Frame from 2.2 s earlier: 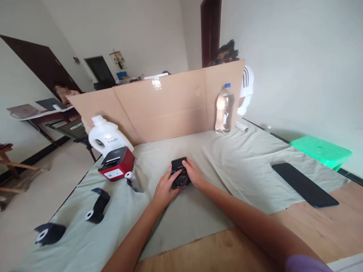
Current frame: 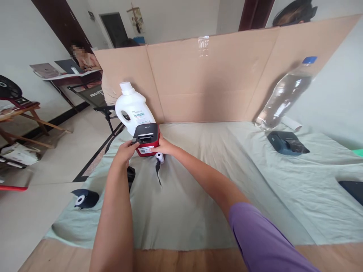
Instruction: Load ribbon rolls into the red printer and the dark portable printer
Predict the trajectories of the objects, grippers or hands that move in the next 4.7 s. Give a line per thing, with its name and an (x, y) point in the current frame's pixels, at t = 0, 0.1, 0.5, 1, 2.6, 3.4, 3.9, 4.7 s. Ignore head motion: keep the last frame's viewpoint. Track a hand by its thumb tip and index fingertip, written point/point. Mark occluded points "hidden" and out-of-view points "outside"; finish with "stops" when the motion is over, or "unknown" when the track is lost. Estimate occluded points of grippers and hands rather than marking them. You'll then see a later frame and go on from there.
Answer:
red printer with black lid: (147, 140) (151, 136) (204, 133) (220, 155) stops
black ribbon roll with long tail: (131, 175) (131, 175) (131, 175) (131, 175) (131, 175) (138, 158) stops
left hand: (140, 142)/(139, 140) (144, 141)/(144, 137) (197, 145)/(192, 135) (214, 167)/(206, 154) unknown

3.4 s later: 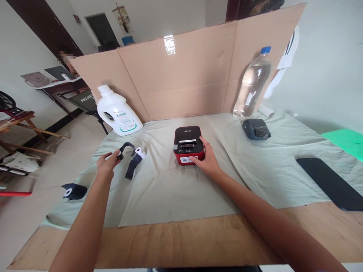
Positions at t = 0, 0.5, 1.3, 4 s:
left hand: (120, 150)/(115, 153) (116, 146)/(116, 147) (177, 147)/(177, 134) (173, 144)/(179, 138)
right hand: (191, 157)/(199, 137) (190, 157)/(199, 137) (190, 157)/(201, 135) (141, 136)/(143, 131)

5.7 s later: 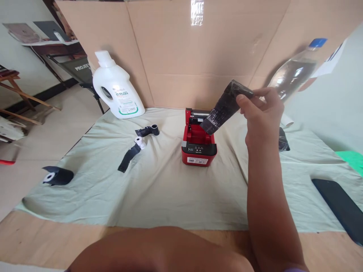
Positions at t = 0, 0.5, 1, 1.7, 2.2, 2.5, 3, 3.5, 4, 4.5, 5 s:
black ribbon roll with long tail: (237, 95) (235, 93) (226, 97) (201, 126) (197, 136) (198, 138) (200, 147) (200, 150) (200, 150) hidden hidden
small black ribbon roll: (151, 131) (151, 131) (151, 131) (151, 131) (151, 131) (151, 131) (151, 131) (151, 131) (128, 120) (113, 152) (110, 151)
right hand: (236, 92)/(252, 98) (233, 93)/(250, 97) (223, 101)/(241, 97) (211, 124)/(201, 118) (205, 134)/(199, 132) (204, 136)/(200, 134) (215, 117)/(216, 119) (214, 114)/(216, 120) (214, 119)/(214, 119) (211, 139)/(205, 125) (211, 137)/(205, 126)

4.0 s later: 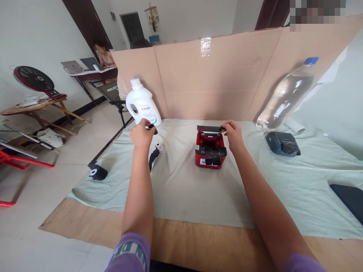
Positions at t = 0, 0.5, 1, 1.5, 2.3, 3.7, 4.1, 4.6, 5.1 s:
dark portable printer: (282, 144) (282, 144) (282, 144) (282, 144) (282, 144) (282, 144) (282, 144) (279, 141) (266, 138)
red printer with black lid: (210, 149) (210, 149) (210, 149) (211, 149) (209, 148) (146, 127) (147, 130) stops
small black ribbon roll: (151, 129) (137, 156) stops
left hand: (154, 130)/(151, 126) (141, 150)/(137, 143) (205, 152)/(213, 147) (200, 151)/(209, 149) (198, 143)/(199, 137) (138, 123)/(142, 120) unknown
right hand: (223, 126)/(222, 127) (221, 143)/(215, 132) (220, 142)/(215, 133) (220, 142)/(214, 135) (220, 144)/(215, 134) (144, 135)/(150, 118) (154, 133)/(156, 124) (270, 139)/(287, 132) (256, 146)/(273, 132)

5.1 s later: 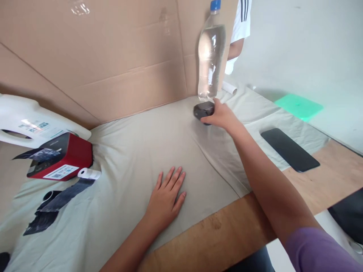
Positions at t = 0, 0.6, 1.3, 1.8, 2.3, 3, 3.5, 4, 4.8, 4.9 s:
dark portable printer: (204, 112) (153, 147) (156, 151) (157, 150) (156, 150) (156, 150) (156, 151) (155, 151) stops
left hand: (183, 193)/(186, 173) (183, 196)/(187, 179) (143, 150)/(140, 144) (145, 152)/(143, 146) (145, 151)/(144, 146) (145, 152)/(142, 148) (145, 151)/(139, 150) (144, 151)/(144, 150) (147, 139)/(148, 137) (152, 142)/(155, 138)
right hand: (199, 123)/(211, 102) (146, 161)/(156, 130) (163, 145)/(162, 141) (161, 146)/(163, 141) (160, 149)/(164, 140) stops

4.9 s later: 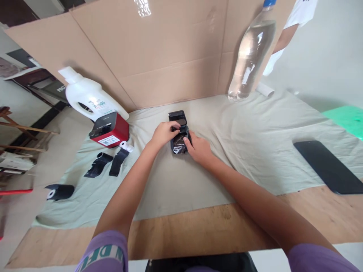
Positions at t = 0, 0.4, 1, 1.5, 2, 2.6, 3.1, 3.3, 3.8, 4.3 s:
white roll with black ribbon tail: (126, 147) (126, 147) (126, 147) (126, 147) (124, 146) (153, 126) (176, 138) (175, 139) (175, 138) (172, 141)
glossy black ribbon roll: (179, 131) (182, 131) (141, 139) (124, 164) stops
left hand: (178, 132)/(181, 129) (180, 135)/(182, 132) (141, 141)/(136, 140) (122, 166)/(114, 164) (126, 150)/(121, 144) (154, 129)/(151, 124) (174, 144)/(177, 136) (174, 145)/(178, 135) (176, 144)/(174, 129) (172, 145)/(170, 130)
right hand: (185, 138)/(189, 132) (186, 138)/(189, 132) (192, 133)/(189, 132) (191, 133)/(189, 133) (192, 133)/(189, 134) (181, 127)/(180, 130) (181, 125)/(173, 133) (176, 130)/(173, 133) (171, 139)/(173, 132) (171, 142)/(170, 134)

